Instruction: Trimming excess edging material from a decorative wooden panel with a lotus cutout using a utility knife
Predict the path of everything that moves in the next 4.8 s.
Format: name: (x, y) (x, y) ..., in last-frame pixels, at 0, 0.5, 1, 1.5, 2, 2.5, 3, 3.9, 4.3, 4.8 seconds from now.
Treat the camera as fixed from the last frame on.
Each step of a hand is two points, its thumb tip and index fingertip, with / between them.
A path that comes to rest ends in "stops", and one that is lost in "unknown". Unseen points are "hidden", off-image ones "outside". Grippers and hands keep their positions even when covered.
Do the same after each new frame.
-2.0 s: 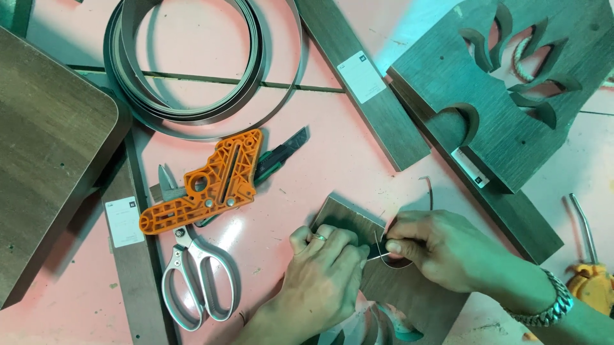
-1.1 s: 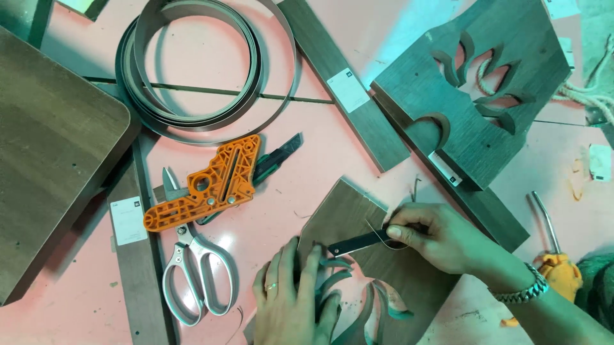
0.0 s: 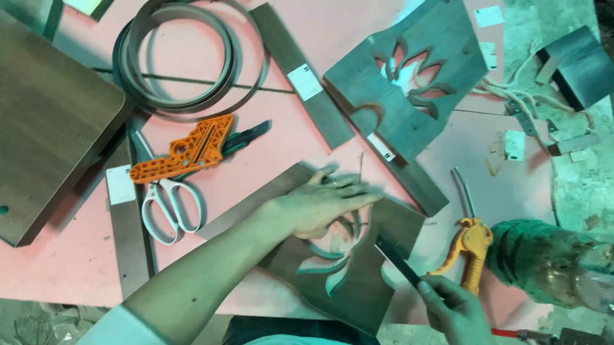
dark wooden panel with lotus cutout: (321, 244) (335, 241) (326, 238) (327, 236) (324, 232) (322, 234) (317, 236) (316, 237) (323, 237) (323, 243)
black utility knife blade: (401, 265) (404, 235) (401, 244) (396, 250) (389, 257) (385, 265) (380, 269) (377, 275) (383, 274) (382, 274)
left hand: (321, 216)/(380, 196) (387, 231)/(406, 222) (385, 232)/(396, 228) (383, 242)/(392, 238) (375, 251)/(381, 242) (360, 263)/(376, 257) (361, 273)/(364, 270) (361, 283)/(357, 280) (365, 284)/(363, 274) (369, 277)/(356, 272)
right hand: (420, 288)/(420, 281) (414, 255)/(410, 270) (413, 258)/(403, 263) (407, 262)/(398, 264) (399, 268)/(392, 272) (395, 275)/(385, 274) (394, 275)/(382, 275) (391, 274)/(382, 272) (397, 279)/(387, 269) (385, 230)/(379, 198)

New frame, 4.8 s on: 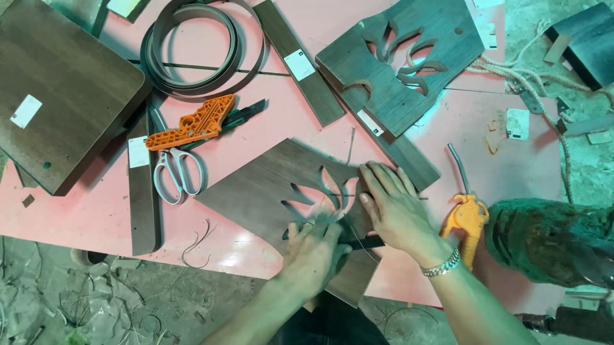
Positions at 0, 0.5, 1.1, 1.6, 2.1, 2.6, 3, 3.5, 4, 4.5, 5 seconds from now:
dark wooden panel with lotus cutout: (302, 206) (299, 225) (293, 237) (302, 231) (305, 232) (303, 234) (305, 234) (303, 243) (301, 240) (296, 237) (294, 235)
black utility knife blade: (363, 243) (310, 278) (346, 303) (351, 302) (359, 340) (352, 304) (362, 315) (266, 283) (300, 247) stops
thin sliver of edge banding: (359, 240) (359, 240) (359, 240) (359, 240) (359, 240) (359, 240) (359, 240) (359, 240) (359, 253) (360, 260) (359, 262)
left hand: (349, 245)/(337, 240) (306, 302)/(306, 307) (346, 324)/(343, 291) (344, 327)/(346, 290) outside/(356, 323) (352, 329)/(347, 294) (367, 342)/(356, 305) (272, 306)/(278, 320) (301, 267)/(303, 265) stops
right hand: (362, 195)/(360, 167) (366, 219)/(375, 188) (351, 220)/(352, 187) (355, 218)/(354, 186) (357, 217)/(356, 185) (354, 218)/(355, 185) (354, 218)/(355, 185) (383, 242)/(382, 235) (358, 287)/(361, 282) (358, 289)/(365, 308) (359, 297)/(370, 315)

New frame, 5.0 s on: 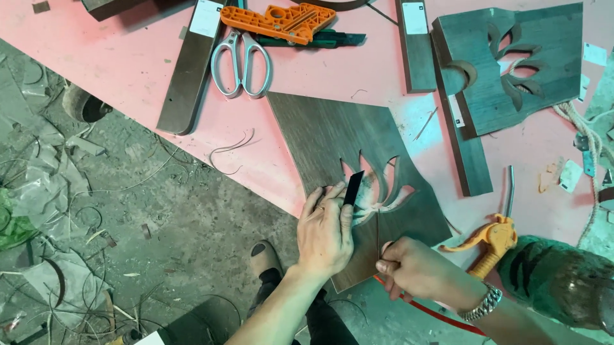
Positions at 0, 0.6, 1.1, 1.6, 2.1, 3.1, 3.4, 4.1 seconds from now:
dark wooden panel with lotus cutout: (355, 178) (356, 183) (354, 182) (368, 188) (376, 198) (366, 181) stops
black utility knife blade: (353, 189) (353, 190) (352, 186) (354, 185) (370, 200) (381, 244) (389, 243) (386, 256)
left hand: (346, 209)/(344, 207) (350, 208)/(345, 217) (345, 206)/(342, 189) (349, 206)/(345, 203) (362, 224)/(359, 216) (369, 251)/(382, 237) (380, 248)/(385, 240) (367, 266)/(386, 250)
right hand: (377, 264)/(385, 283) (367, 225)/(390, 245) (363, 278)/(358, 269) (380, 319)/(363, 297) (394, 271)/(384, 268) (390, 247)/(389, 252) (414, 202)/(429, 177) (420, 198)/(426, 176)

